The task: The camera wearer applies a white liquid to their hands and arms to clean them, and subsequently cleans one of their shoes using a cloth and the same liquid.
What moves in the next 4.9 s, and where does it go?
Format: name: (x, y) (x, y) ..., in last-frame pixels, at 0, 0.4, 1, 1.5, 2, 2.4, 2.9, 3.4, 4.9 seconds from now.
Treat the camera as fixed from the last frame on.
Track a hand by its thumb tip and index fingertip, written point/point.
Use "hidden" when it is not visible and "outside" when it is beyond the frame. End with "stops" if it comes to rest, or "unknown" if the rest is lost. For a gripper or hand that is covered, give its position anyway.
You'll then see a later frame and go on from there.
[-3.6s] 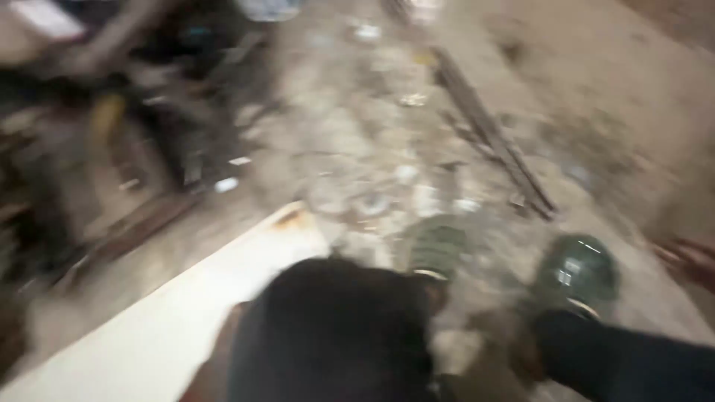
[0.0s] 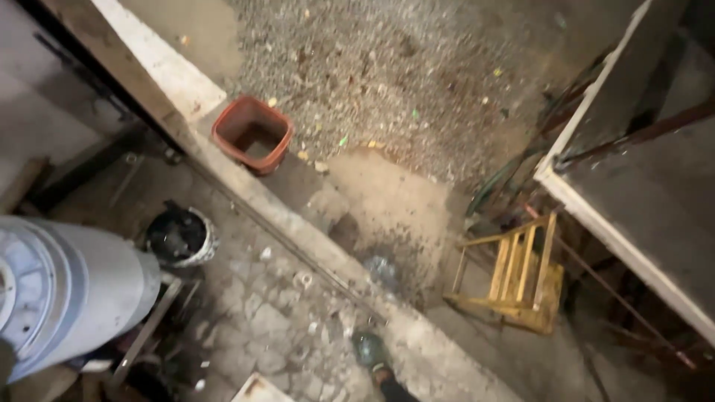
dirty brown cloth rag: hidden hidden (396, 322) (390, 315) (381, 313) (430, 328) (374, 320) hidden (324, 392)

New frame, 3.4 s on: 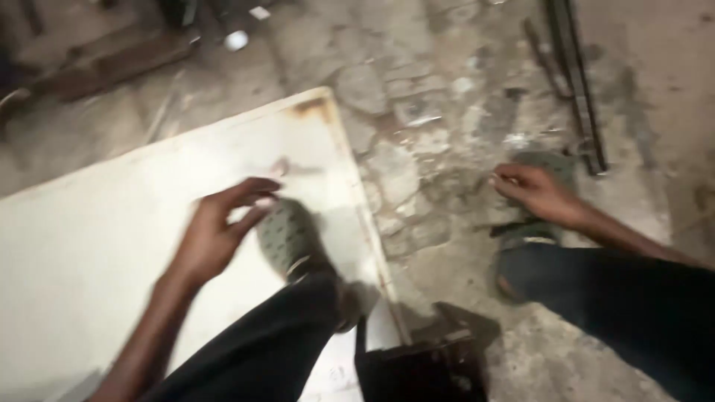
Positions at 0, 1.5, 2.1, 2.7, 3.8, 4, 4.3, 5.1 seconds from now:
dirty brown cloth rag: hidden (345, 209) (358, 193) (347, 197) (261, 227) (301, 231) (321, 211) (223, 271)
small pinkish round cap: (279, 169) (279, 169) (258, 163) hidden hidden hidden hidden hidden
left hand: (272, 211)/(278, 195) (215, 279)/(227, 254) (287, 209)/(277, 181) (281, 288)/(276, 254) (116, 340)/(117, 332) (125, 324)/(126, 314) (118, 324)/(122, 313) (192, 297)/(190, 287)
right hand: (495, 187)/(489, 178) (239, 236)/(222, 246) (347, 199)/(343, 174) (339, 198)/(344, 178) (250, 248)/(241, 210) (298, 268)/(297, 244) (308, 254)/(307, 243) (251, 263)/(244, 232)

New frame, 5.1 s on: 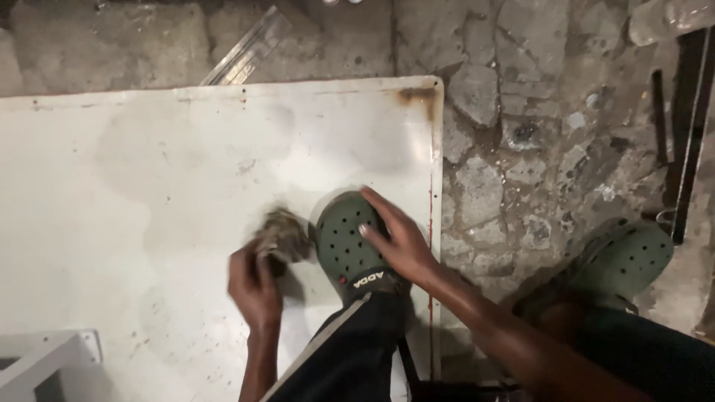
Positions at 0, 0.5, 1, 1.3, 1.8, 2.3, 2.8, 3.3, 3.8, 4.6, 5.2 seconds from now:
dirty brown cloth rag: (284, 236) (250, 240) (281, 285) stops
left hand: (268, 259)/(263, 247) (250, 260)/(233, 250) (291, 217)/(309, 195) (392, 215)/(392, 207) (339, 257)/(322, 224) (336, 218)/(347, 201) (343, 275)/(328, 243) (353, 273)/(333, 241) (353, 274)/(333, 239) (396, 251)/(356, 199) (386, 235)/(344, 200)
right hand: (353, 239)/(350, 204) (320, 207)/(293, 201) (392, 173)/(346, 177) (427, 236)/(408, 226) (326, 215)/(313, 187) (385, 261)/(388, 216) (355, 257)/(381, 195) (366, 263)/(365, 191) (363, 259)/(365, 191) unknown

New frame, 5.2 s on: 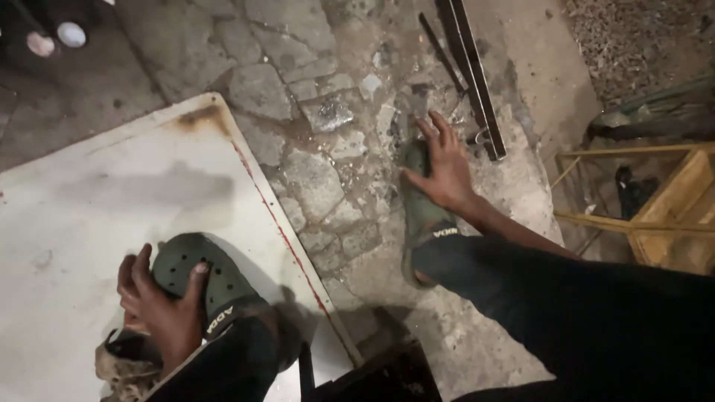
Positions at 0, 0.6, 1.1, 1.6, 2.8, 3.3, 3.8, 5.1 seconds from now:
clear plastic bottle: outside outside outside outside (511, 29) outside outside outside
left hand: (209, 264)/(146, 247) (158, 262)/(147, 236) (145, 273)/(99, 254) unknown
right hand: (403, 178)/(424, 118) (416, 178)/(417, 143) (461, 235)/(445, 212) outside outside outside outside (591, 8)/(587, 3)

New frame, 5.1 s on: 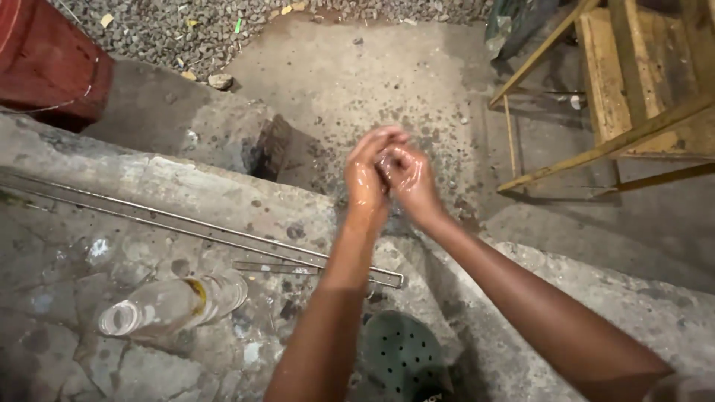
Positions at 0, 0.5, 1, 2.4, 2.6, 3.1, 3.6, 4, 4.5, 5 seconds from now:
left hand: (383, 140)/(397, 136) (342, 153)/(384, 133) (363, 161)/(388, 143) (374, 161)/(396, 139) (399, 160)/(413, 153) (386, 179)/(391, 169) (386, 188)/(392, 184) (360, 181)/(377, 175) (353, 170)/(365, 195) (310, 183)/(337, 177)
right hand: (387, 159)/(382, 157) (377, 194)/(369, 178) (392, 210)/(378, 199) (384, 187)/(381, 161) (409, 169)/(439, 126) (394, 186)/(390, 170) (389, 179)/(388, 184) (358, 196)/(359, 176) (375, 202)/(379, 183) (417, 173)/(414, 189)

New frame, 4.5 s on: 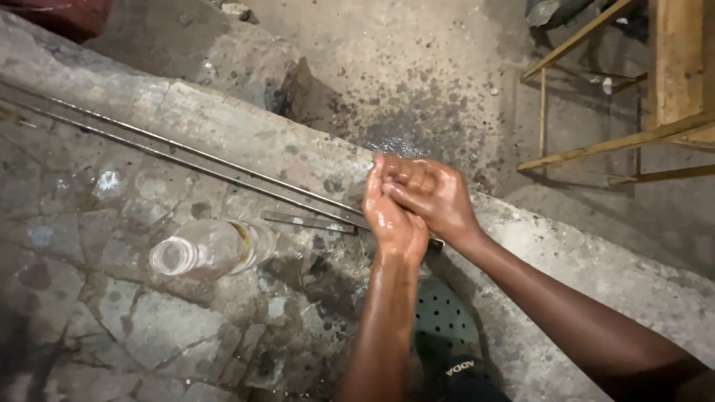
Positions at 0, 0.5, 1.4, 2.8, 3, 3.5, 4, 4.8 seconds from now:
clear plastic bottle: (212, 248) (212, 248) (212, 248) (251, 281) (240, 301) outside outside outside
left hand: (378, 151)/(389, 180) (329, 160)/(359, 157) (380, 167)/(394, 142) outside outside outside outside outside
right hand: (395, 189)/(399, 169) (443, 163)/(438, 179) (401, 206)/(391, 192) (261, 267)/(269, 240) (255, 285)/(270, 266) (275, 385)/(267, 328) outside/(243, 381) outside/(262, 343)

